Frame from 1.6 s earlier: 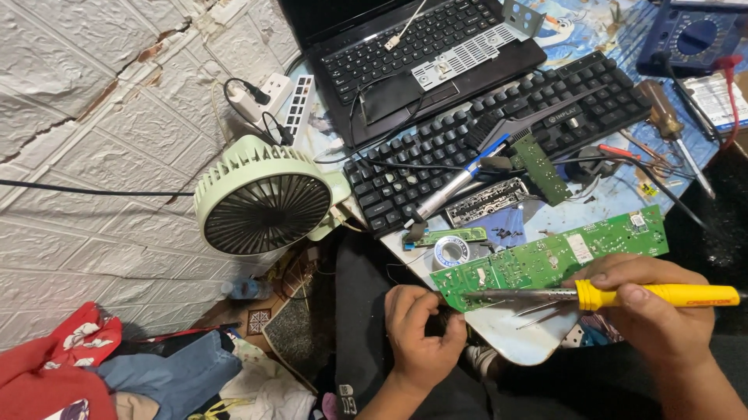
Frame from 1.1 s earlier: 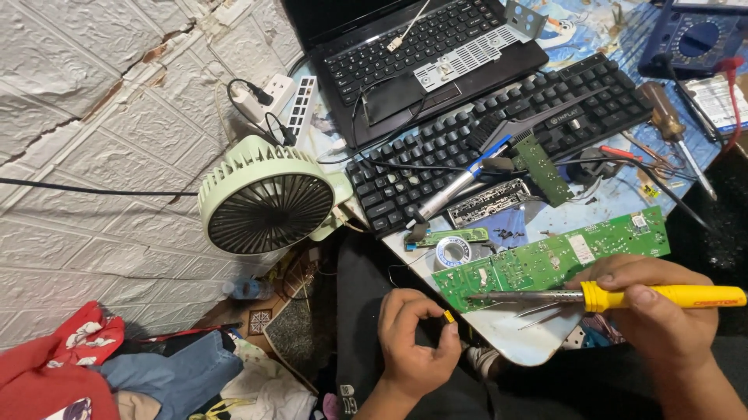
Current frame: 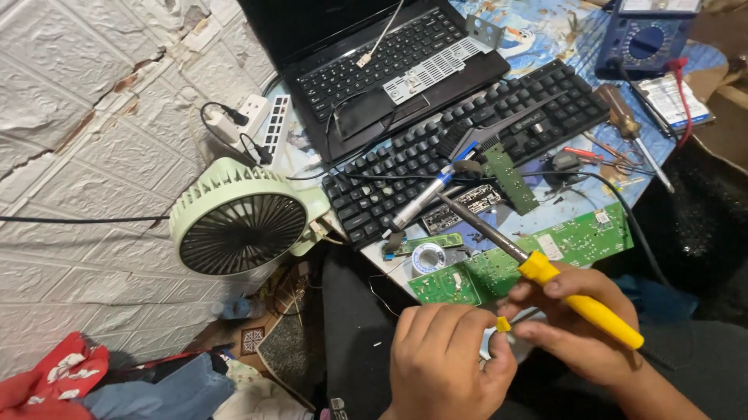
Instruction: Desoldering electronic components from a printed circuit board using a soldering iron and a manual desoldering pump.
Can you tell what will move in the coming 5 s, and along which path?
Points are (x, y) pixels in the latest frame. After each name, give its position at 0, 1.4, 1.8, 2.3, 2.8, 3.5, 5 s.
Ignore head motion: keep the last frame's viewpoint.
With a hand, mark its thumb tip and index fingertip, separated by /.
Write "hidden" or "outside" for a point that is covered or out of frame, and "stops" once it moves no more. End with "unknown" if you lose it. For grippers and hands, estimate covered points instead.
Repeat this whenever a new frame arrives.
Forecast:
yellow-handled soldering iron: (541, 270) (553, 260) (559, 248) (591, 234) (602, 223) (593, 226) (590, 230)
long green circuit board: (521, 259) (521, 259) (521, 259) (527, 247) (525, 227) (518, 232) (518, 233)
small yellow capacitor: (503, 324) (518, 317) (521, 306) (542, 294) (552, 284) (545, 287) (542, 290)
left hand: (494, 333)/(491, 325) (500, 338)/(484, 316) (421, 308)/(436, 295) (431, 304)/(437, 291) (426, 285)/(427, 275) (422, 284)/(419, 266) (423, 284)/(422, 265)
right hand: (524, 339)/(551, 296) (531, 331)/(566, 282) (535, 316)/(570, 271) (559, 304)/(605, 258) (566, 296)/(615, 249) (560, 297)/(603, 249) (556, 305)/(601, 253)

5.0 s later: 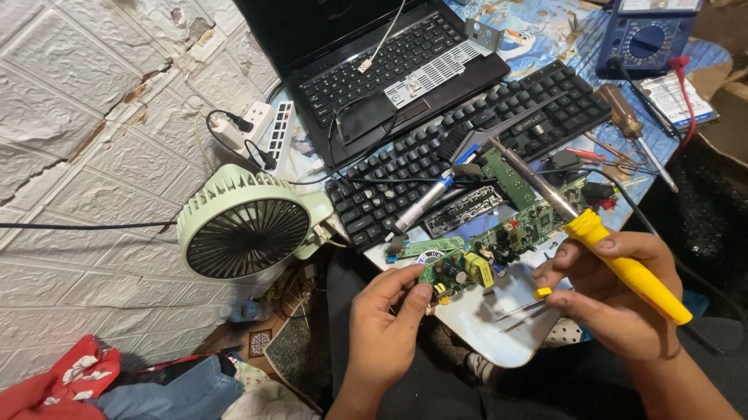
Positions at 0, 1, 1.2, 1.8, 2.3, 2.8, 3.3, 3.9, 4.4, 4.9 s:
yellow-handled soldering iron: (590, 231) (592, 236) (590, 237) (581, 244) (574, 246) (586, 244) (580, 245) stops
long green circuit board: (519, 234) (527, 248) (528, 250) (525, 258) (525, 258) (524, 243) (517, 238) stops
small yellow capacitor: (543, 292) (544, 299) (542, 302) (537, 308) stops
left hand: (425, 286)/(424, 267) (429, 291)/(437, 275) (428, 294)/(437, 283) (439, 314)/(442, 301) (436, 318)/(436, 296) (436, 300)/(434, 283) (429, 295)/(423, 280) (423, 294)/(421, 279) stops
right hand: (557, 306)/(601, 254) (560, 313)/(607, 261) (560, 313)/(603, 263) (553, 322)/(596, 272) (547, 322)/(587, 275) (555, 322)/(599, 272) (550, 322)/(593, 273) stops

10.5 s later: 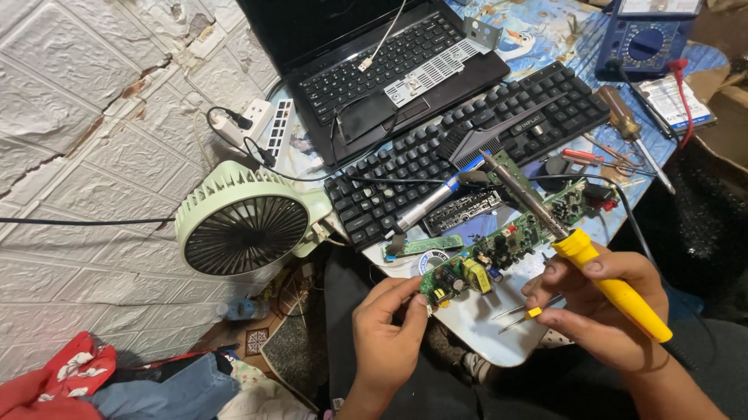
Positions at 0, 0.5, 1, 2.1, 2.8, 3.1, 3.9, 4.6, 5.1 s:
long green circuit board: (517, 238) (517, 238) (517, 237) (518, 238) (521, 241) (525, 242) (525, 238) (535, 252) (542, 255)
left hand: (420, 296)/(421, 278) (421, 297)/(424, 280) (422, 297)/(421, 278) (422, 297)/(421, 278) (430, 305)/(429, 284) (435, 308)/(433, 287) (424, 294)/(426, 276) (435, 307)/(443, 295) (466, 331)/(456, 301)
right hand: (548, 328)/(590, 276) (548, 327)/(591, 276) (549, 327)/(593, 276) (549, 327)/(591, 277) (550, 326)/(596, 276) (551, 326)/(597, 276) (556, 325)/(602, 271) (554, 322)/(603, 268) (551, 318)/(596, 265)

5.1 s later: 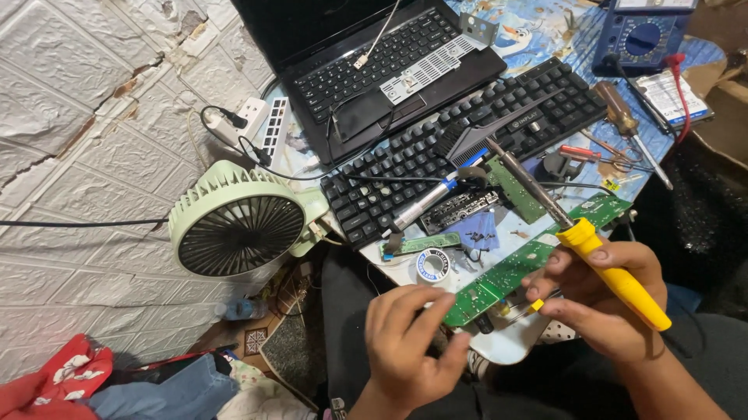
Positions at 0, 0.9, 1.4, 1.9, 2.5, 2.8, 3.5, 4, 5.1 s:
yellow-handled soldering iron: (581, 238) (569, 252) (571, 252) (569, 255) (598, 270) (604, 285) (585, 286) (587, 286) (532, 255)
small yellow capacitor: (536, 304) (521, 320) (523, 321) (529, 319) (469, 300) (444, 295) (453, 294) (451, 296) (431, 319)
left hand: (464, 330)/(454, 301) (522, 323)/(510, 307) (524, 323)/(516, 308) (538, 329)/(529, 309) (469, 306)/(464, 288) (441, 301)/(442, 283) (449, 302)/(448, 281) (448, 303)/(447, 283) (434, 325)/(432, 304)
right hand: (550, 316)/(594, 263) (540, 329)/(583, 277) (543, 334)/(585, 275) (541, 332)/(586, 283) (648, 294)/(624, 266) (657, 292)/(628, 279) (633, 293)/(603, 275) (637, 293)/(607, 278) (524, 285)/(525, 273)

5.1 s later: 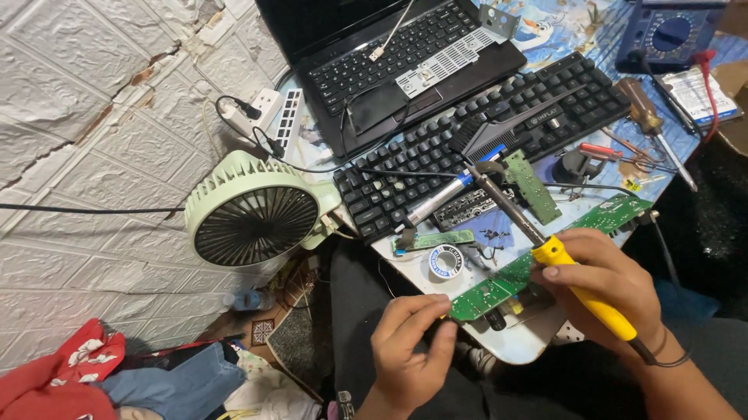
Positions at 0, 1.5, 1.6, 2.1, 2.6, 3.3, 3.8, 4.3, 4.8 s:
yellow-handled soldering iron: (552, 254) (537, 245) (537, 245) (536, 244) (534, 245) stops
long green circuit board: (541, 259) (528, 239) (528, 239) (527, 238) (529, 237) (536, 233) stops
small yellow capacitor: (445, 316) (434, 292) (434, 292) (430, 288) (432, 286) (445, 288) (443, 287) (449, 291) (456, 294)
left hand: (449, 322)/(447, 302) (439, 298)/(433, 284) (437, 297)/(432, 284) (430, 295)/(430, 281) (428, 292)/(430, 281) (447, 296)/(441, 282) (442, 293)/(440, 277) (444, 293)/(443, 286) (448, 296)/(443, 285)
right hand: (543, 285)/(545, 273) (522, 276)/(531, 261) (523, 276)/(532, 261) (522, 277)/(532, 262) (521, 278)/(530, 263) (523, 276)/(528, 263) stops

